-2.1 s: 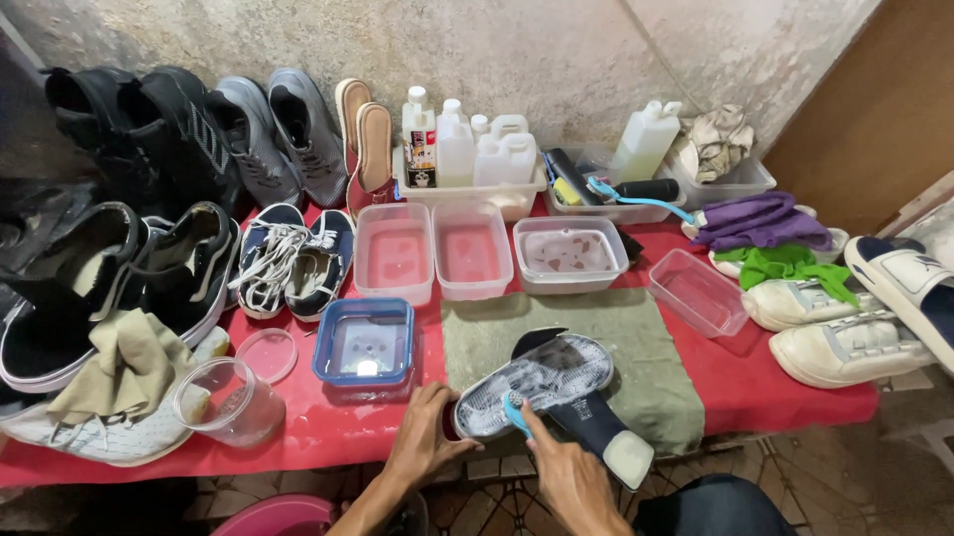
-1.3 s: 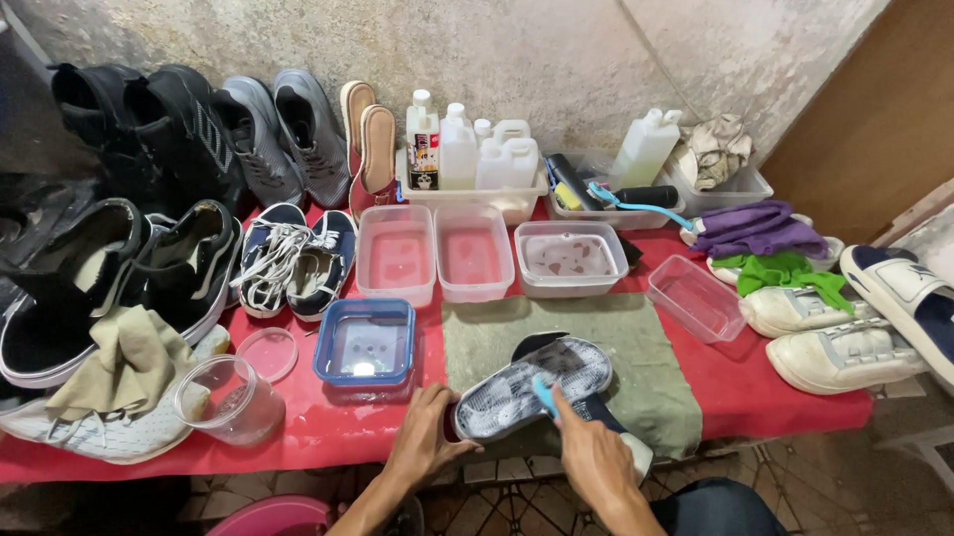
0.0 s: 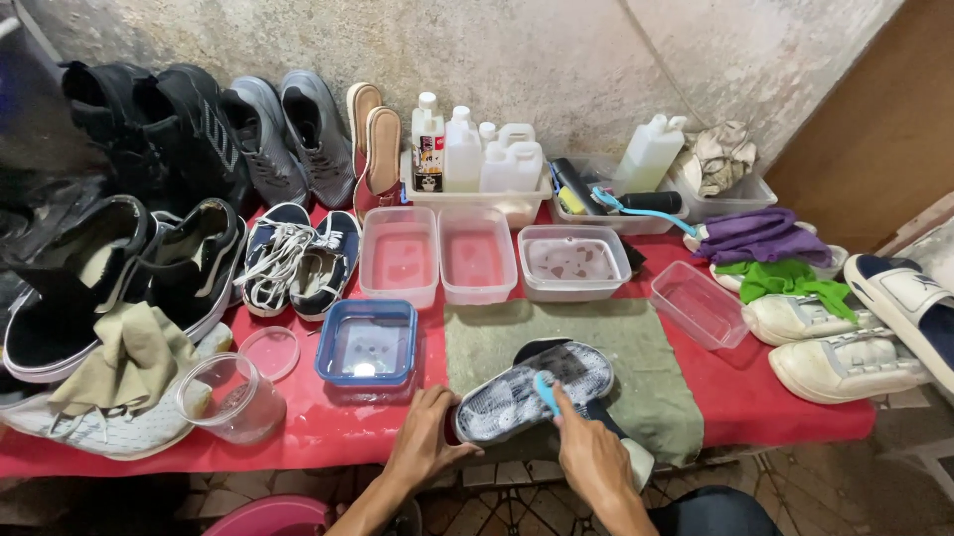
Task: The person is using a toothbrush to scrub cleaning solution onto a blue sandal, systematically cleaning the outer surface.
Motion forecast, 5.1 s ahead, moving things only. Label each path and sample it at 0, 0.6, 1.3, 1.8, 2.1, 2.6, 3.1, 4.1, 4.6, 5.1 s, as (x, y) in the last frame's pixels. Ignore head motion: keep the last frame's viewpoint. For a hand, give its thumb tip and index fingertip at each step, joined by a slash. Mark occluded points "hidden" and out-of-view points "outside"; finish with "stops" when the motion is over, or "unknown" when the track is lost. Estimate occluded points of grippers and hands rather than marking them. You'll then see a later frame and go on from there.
light blue toothbrush: (549, 395) (517, 387) (495, 404) (474, 433) (469, 421) (499, 404) (473, 435) (503, 396) (479, 407) (467, 426)
right hand: (565, 420)/(559, 384) (539, 416)/(533, 372) (513, 424)/(509, 383) (499, 463)/(484, 415) (511, 456)/(481, 401) (540, 432)/(514, 387) (515, 471)/(480, 421) (525, 418)/(517, 378) (516, 446)/(488, 392) (507, 469)/(479, 411)

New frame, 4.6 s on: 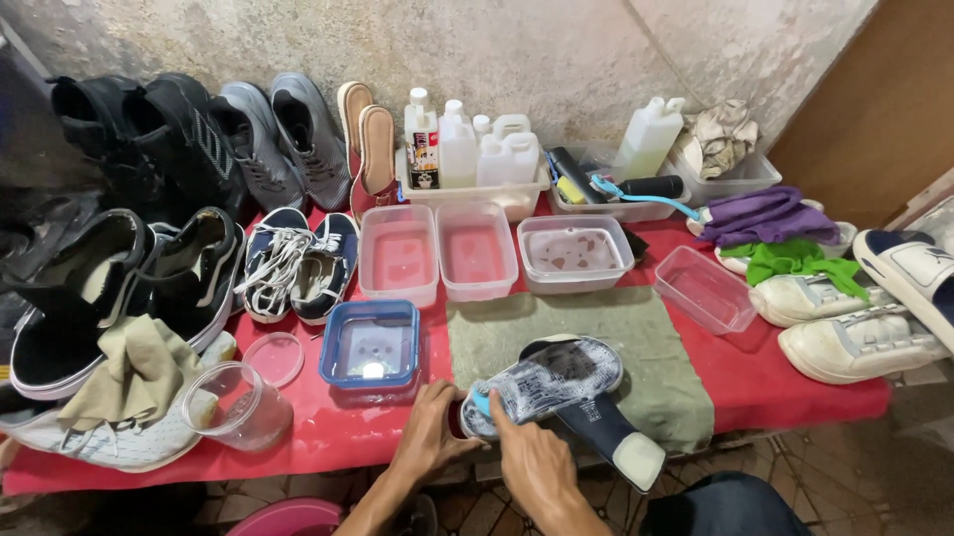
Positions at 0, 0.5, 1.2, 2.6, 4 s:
light blue toothbrush: (484, 404) (474, 423) (521, 399) (531, 384) (504, 400)
right hand: (524, 440)/(494, 388) (516, 464)/(485, 407) (551, 432)/(536, 383) (545, 411)/(546, 371) (530, 422)/(513, 384)

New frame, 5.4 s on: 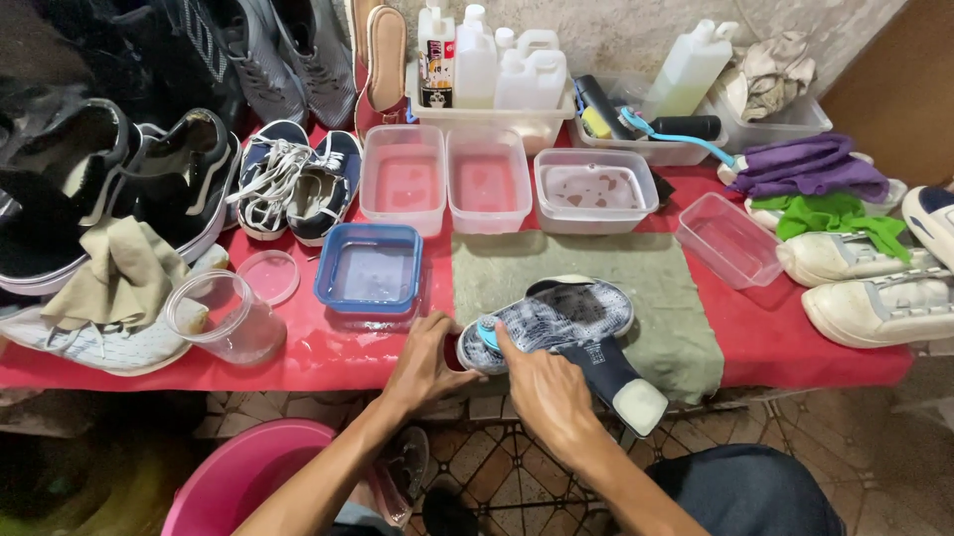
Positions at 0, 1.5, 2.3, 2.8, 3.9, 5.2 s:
light blue toothbrush: (490, 337) (529, 345) (501, 361) (489, 342) (499, 339) (503, 354)
right hand: (533, 363)/(505, 318) (539, 378)/(547, 331) (512, 395)/(520, 348) (509, 374)/(510, 328) (522, 357)/(509, 323) (535, 370)/(512, 340)

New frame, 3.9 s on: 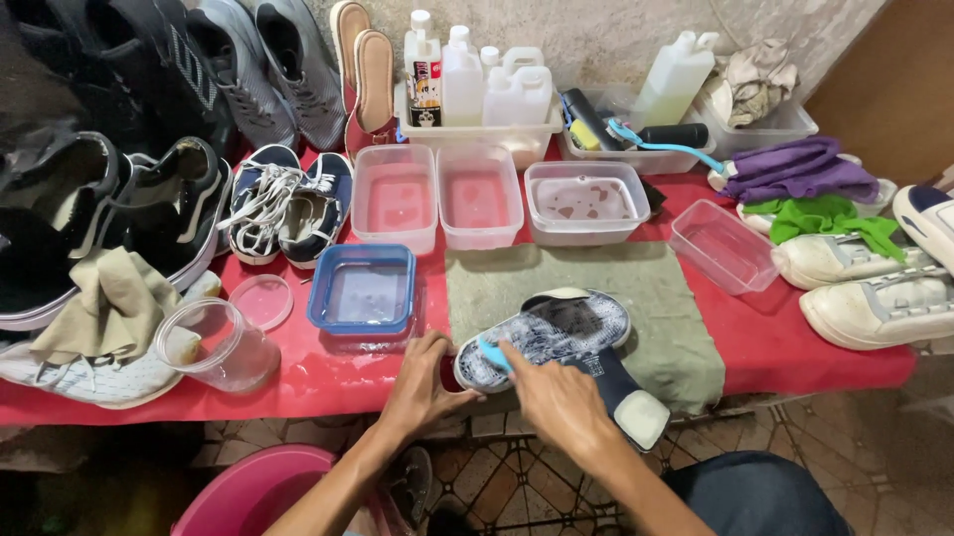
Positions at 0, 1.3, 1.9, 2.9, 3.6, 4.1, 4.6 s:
light blue toothbrush: (495, 356) (499, 371) (543, 326) (618, 325) (600, 305) (597, 306) (591, 319)
right hand: (519, 373)/(505, 339) (532, 386)/(508, 356) (561, 359)/(548, 334) (641, 352)/(627, 311) (616, 327)/(610, 294) (634, 334)/(610, 292) (611, 334)/(603, 337)

